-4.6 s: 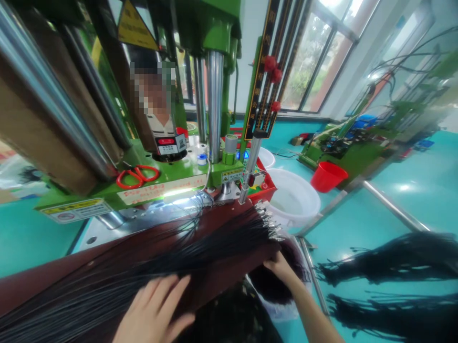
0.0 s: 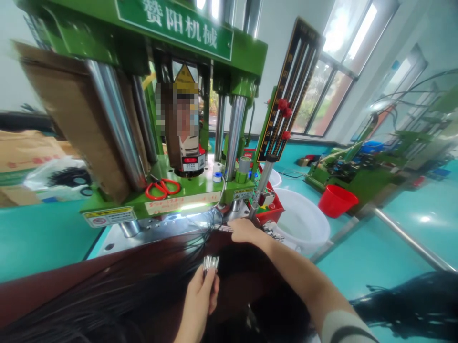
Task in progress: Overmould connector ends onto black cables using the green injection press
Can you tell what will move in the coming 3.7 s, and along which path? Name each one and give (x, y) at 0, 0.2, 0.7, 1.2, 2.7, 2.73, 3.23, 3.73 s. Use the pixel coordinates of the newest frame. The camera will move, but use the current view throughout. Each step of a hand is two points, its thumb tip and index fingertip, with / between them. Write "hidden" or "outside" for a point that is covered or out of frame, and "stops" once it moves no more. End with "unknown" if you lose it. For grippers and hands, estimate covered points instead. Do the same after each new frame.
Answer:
bunch of black cables with metal connectors: (210, 271) (211, 272) (234, 276) (236, 275) (233, 287) (233, 287) (229, 287) (229, 289)
metal connector jig bar: (225, 229) (231, 235) (239, 246) (238, 245) (237, 247) (237, 248) (236, 249) (232, 250)
left hand: (215, 266)/(216, 275) (217, 266)/(217, 277) (246, 275)/(241, 278) (246, 272)/(241, 281) (240, 261)/(234, 272) (240, 261)/(234, 272) (223, 255)/(223, 265) (229, 258)/(228, 266)
right hand: (236, 234)/(230, 230) (245, 247)/(246, 247) (254, 255)/(242, 260) (251, 262)/(242, 257) (251, 264)/(242, 255) (251, 264)/(242, 255) stops

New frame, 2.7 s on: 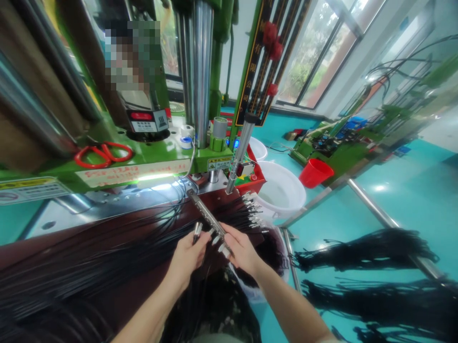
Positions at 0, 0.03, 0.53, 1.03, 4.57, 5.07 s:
bunch of black cables with metal connectors: (203, 255) (204, 255) (198, 257) (194, 257) (186, 237) (193, 221)
metal connector jig bar: (210, 218) (210, 219) (209, 220) (204, 221) (200, 201) (200, 201)
left hand: (211, 231)/(206, 241) (211, 232)/(206, 241) (193, 227)/(193, 236) (200, 229)/(200, 236) (144, 235)/(147, 233) (155, 196)/(146, 206)
right hand: (224, 234)/(217, 225) (224, 234)/(217, 225) (223, 234)/(217, 224) (221, 236)/(214, 227) (217, 201)/(212, 202) (213, 201)/(210, 203)

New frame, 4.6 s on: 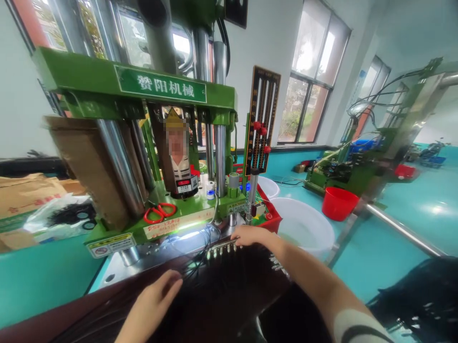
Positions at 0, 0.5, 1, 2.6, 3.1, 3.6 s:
bunch of black cables with metal connectors: (220, 267) (222, 258) (219, 256) (200, 277) stops
metal connector jig bar: (223, 245) (223, 246) (220, 246) (214, 261) stops
left hand: (181, 281)/(181, 280) (186, 245)/(177, 256) (185, 238)/(184, 245) (194, 256)/(195, 265) (196, 255)/(196, 264) (190, 247)/(188, 247)

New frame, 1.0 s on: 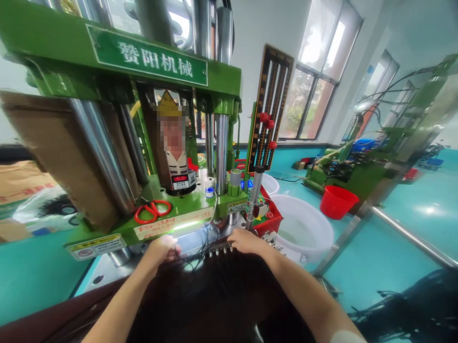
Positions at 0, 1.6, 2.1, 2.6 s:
bunch of black cables with metal connectors: (218, 264) (196, 290) stops
metal connector jig bar: (219, 246) (212, 262) stops
left hand: (181, 237)/(180, 244) (191, 255)/(191, 265) (193, 254)/(193, 264) (187, 245)/(185, 245)

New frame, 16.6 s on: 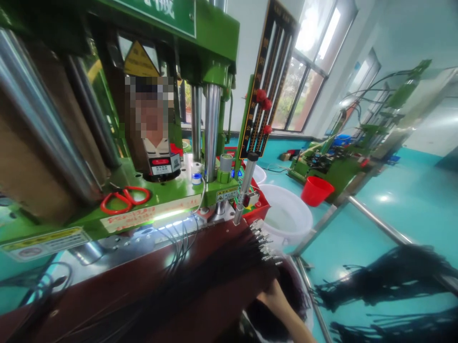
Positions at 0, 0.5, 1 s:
right hand: (252, 291)/(256, 268) (256, 288)/(257, 269) (267, 287)/(258, 271)

